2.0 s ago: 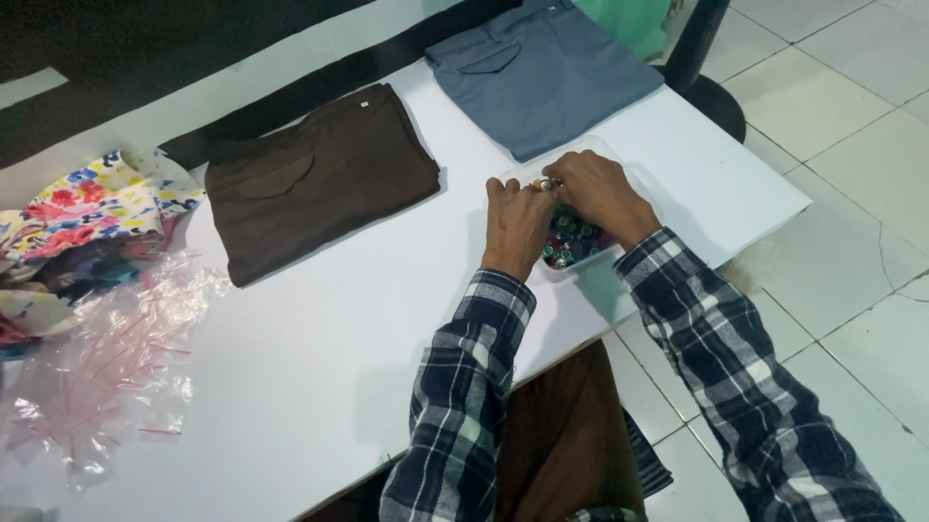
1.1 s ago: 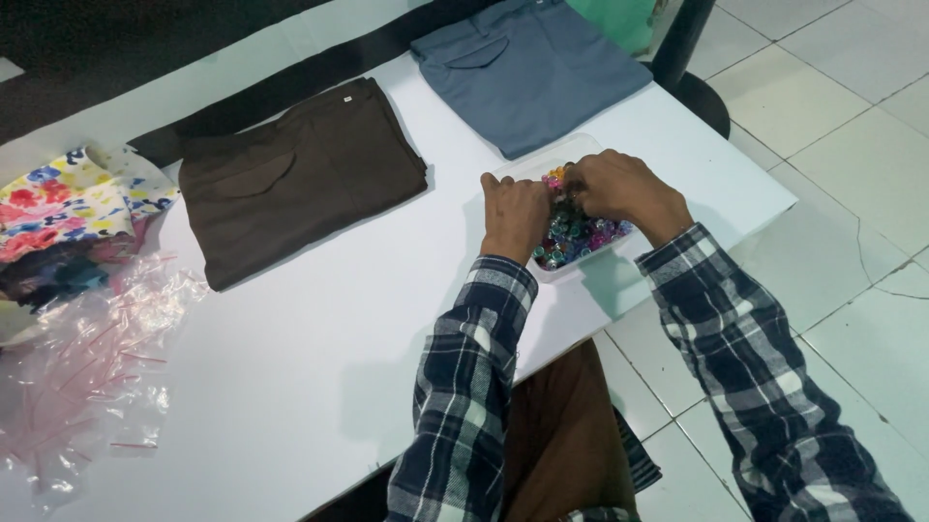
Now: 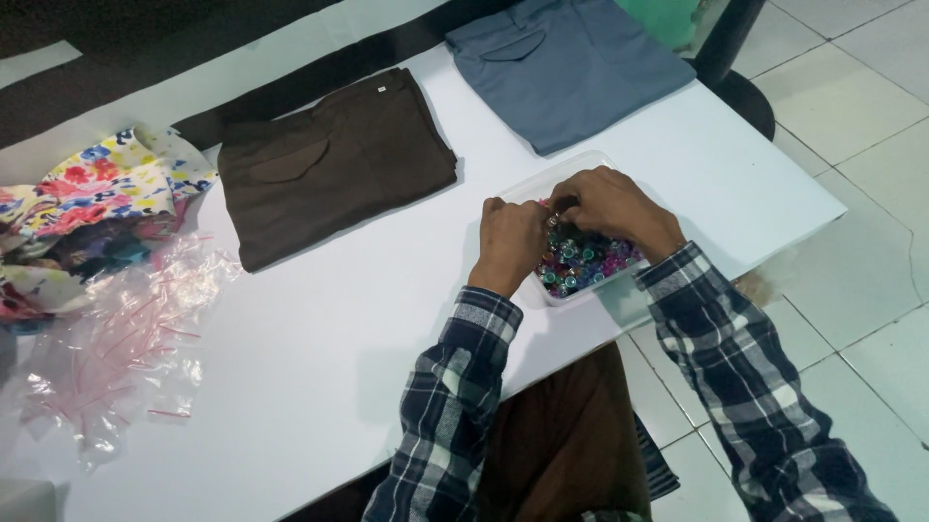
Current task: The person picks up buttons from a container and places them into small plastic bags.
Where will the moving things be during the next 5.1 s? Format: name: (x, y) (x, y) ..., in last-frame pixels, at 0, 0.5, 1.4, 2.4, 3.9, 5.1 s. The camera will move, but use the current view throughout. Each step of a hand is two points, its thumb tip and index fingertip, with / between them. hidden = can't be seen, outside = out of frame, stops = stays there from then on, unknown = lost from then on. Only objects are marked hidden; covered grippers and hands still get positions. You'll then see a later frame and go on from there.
left hand: (538, 232)/(540, 225) (541, 228)/(547, 223) (532, 229)/(532, 216) (363, 305)/(357, 293) (412, 273)/(391, 245) (549, 213)/(553, 206)
right hand: (561, 220)/(552, 201) (574, 215)/(565, 207) (546, 218)/(527, 198) (370, 291)/(364, 280) (430, 265)/(425, 249) (578, 203)/(563, 193)

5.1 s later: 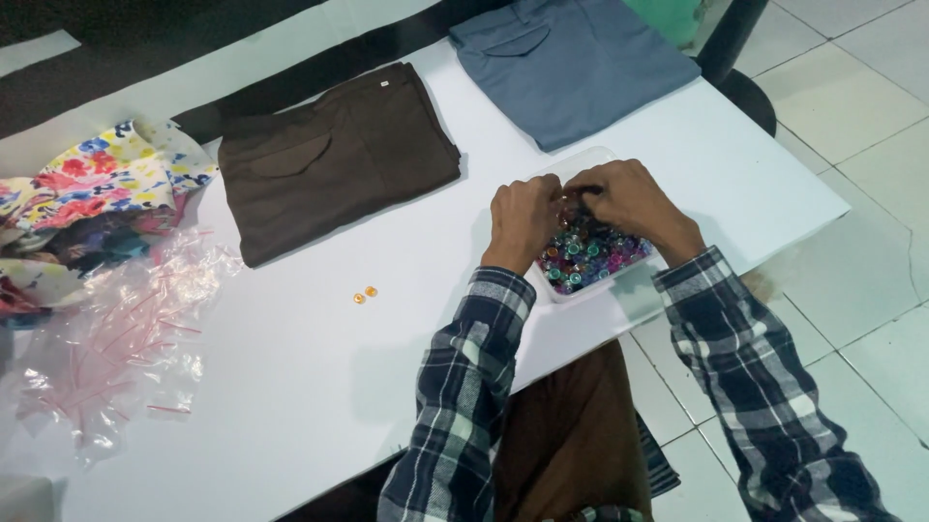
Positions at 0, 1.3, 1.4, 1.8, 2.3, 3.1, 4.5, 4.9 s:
orange button: hidden (391, 291) (383, 298) stops
left hand: (551, 206)/(556, 200) (365, 313)/(359, 305) (360, 318)/(353, 312) (365, 306)/(357, 298) (372, 290)/(353, 282) (516, 217)/(520, 216) (557, 219)/(568, 216) (573, 208)/(577, 184)
right hand: (582, 196)/(566, 186) (392, 291)/(383, 279) (386, 299)/(379, 289) (379, 301)/(375, 286) (406, 285)/(404, 269) (548, 218)/(550, 215) (599, 215)/(593, 217) (592, 200)/(576, 186)

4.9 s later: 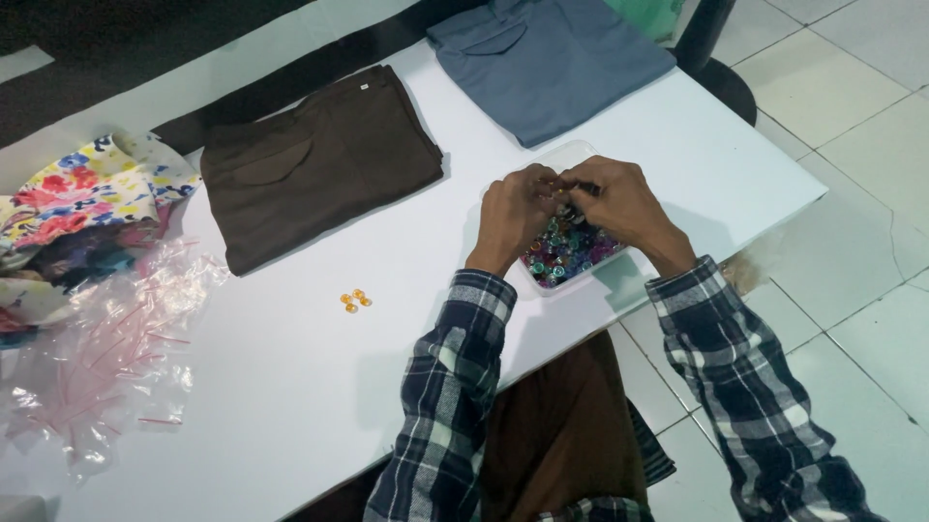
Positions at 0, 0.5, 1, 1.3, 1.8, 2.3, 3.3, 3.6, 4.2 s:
orange button: hidden hidden hidden hidden hidden (349, 292) (355, 320) stops
orange button: hidden hidden hidden hidden hidden (391, 273) (374, 304) (377, 305) (371, 311)
left hand: (552, 202)/(555, 178) (546, 198)/(554, 179) (535, 197)/(546, 183) (534, 194)/(539, 181) (511, 201)/(512, 185) (364, 295)/(362, 286) (364, 321)/(358, 315) (363, 325)/(350, 316) (460, 258)/(455, 245)
right hand: (571, 193)/(554, 180) (565, 194)/(549, 177) (558, 196)/(543, 171) (552, 196)/(544, 169) (520, 189)/(515, 177) (392, 277)/(385, 269) (376, 310)/(374, 299) (377, 312)/(374, 295) (487, 232)/(487, 224)

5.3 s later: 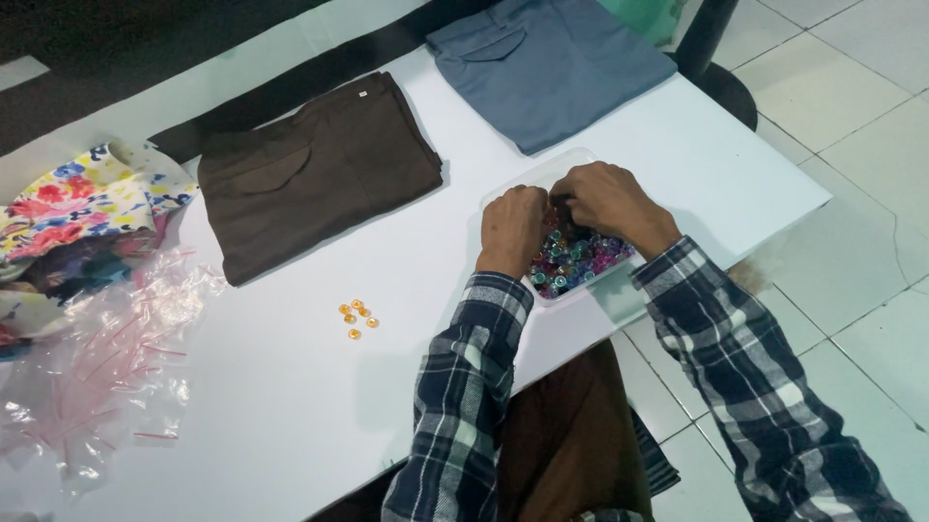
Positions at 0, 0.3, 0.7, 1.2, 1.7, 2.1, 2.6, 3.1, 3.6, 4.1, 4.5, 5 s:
orange button: hidden hidden hidden hidden hidden hidden hidden hidden (540, 183) (511, 195) (389, 283) (367, 326)
orange button: hidden hidden hidden hidden hidden hidden hidden hidden (548, 189) (515, 196) (415, 273) (384, 319)
left hand: (534, 218)/(539, 211) (533, 218)/(537, 210) (529, 220)/(535, 211) (545, 209)/(540, 188) (546, 200)/(553, 189) (541, 187)/(546, 169) (536, 207)/(551, 179) (538, 194)/(536, 180) (537, 193)/(533, 181) (511, 204)/(504, 195) (386, 292)/(378, 287) (362, 330)/(355, 327)
right hand: (571, 202)/(557, 197) (574, 196)/(561, 191) (566, 200)/(554, 201) (563, 203)/(554, 198) (570, 192)/(548, 184) (559, 194)/(539, 171) (566, 195)/(542, 181) (553, 195)/(539, 178) (544, 191)/(538, 173) (513, 198)/(509, 186) (411, 277)/(402, 266) (379, 324)/(377, 314)

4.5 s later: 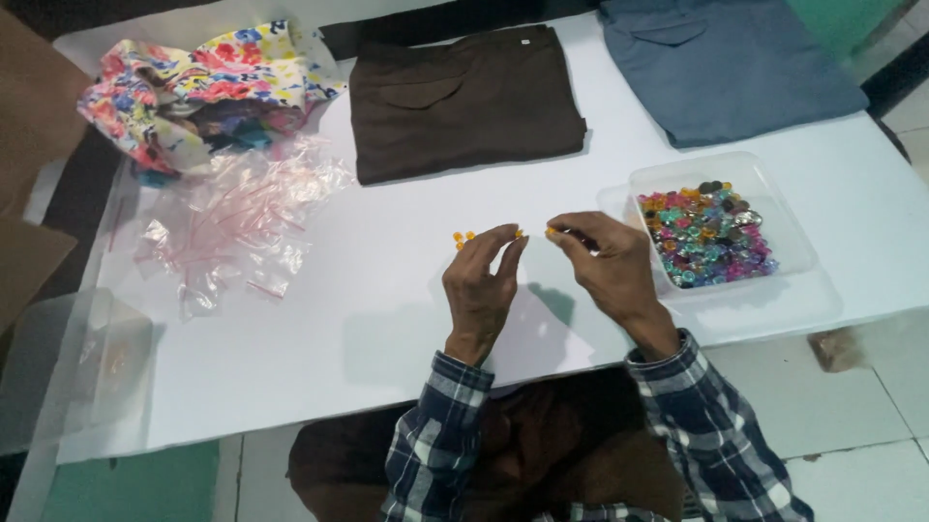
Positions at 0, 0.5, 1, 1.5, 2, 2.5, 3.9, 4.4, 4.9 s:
orange button: (520, 233) (464, 271) (463, 270) (462, 271) (463, 273) (467, 273) (459, 273) stops
orange button: (550, 232) (483, 269) (482, 269) (478, 272) stops
small clear zip bag: hidden (275, 271) (275, 271) (275, 271) (275, 271) (275, 271) (290, 272) (298, 273) (319, 242)
left hand: (524, 240)/(519, 232) (468, 270)/(461, 265) (470, 272)/(459, 263) (462, 278)/(460, 267) (465, 280)/(461, 266) (471, 282)/(463, 265) (301, 283)/(290, 279) (289, 293)/(288, 281) (293, 240)/(291, 236)
right hand: (552, 234)/(549, 220) (485, 271)/(487, 260) (484, 269)/(487, 259) (481, 272)/(486, 259) (484, 272)/(488, 262) (488, 274)/(491, 263) (310, 276)/(293, 259) (314, 265)/(314, 265) (334, 225)/(331, 217)

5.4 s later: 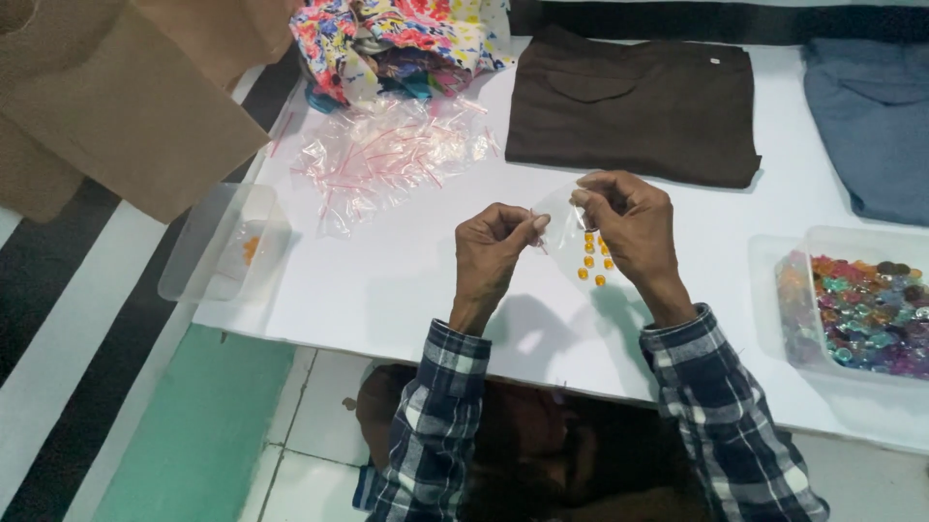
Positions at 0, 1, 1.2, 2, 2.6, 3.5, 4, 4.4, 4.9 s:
small clear zip bag: (562, 220) (574, 218) (548, 190) (570, 211) (582, 210) (556, 208) (566, 205) (572, 214) (576, 221)
left hand: (547, 219)/(539, 218) (559, 215)/(568, 209) (543, 210)/(553, 198) (564, 222)/(575, 209) (578, 230)/(591, 209) (532, 203)/(547, 192) (553, 206)/(558, 198) (553, 211)/(563, 201) (555, 221)/(567, 208)
right hand: (578, 194)/(578, 185) (585, 223)/(587, 210) (583, 222)/(588, 210) (587, 225)/(584, 223) (588, 215)/(589, 213) (578, 237)/(560, 228) (570, 228)/(573, 214) (585, 221)/(596, 207) (582, 222)/(584, 204)

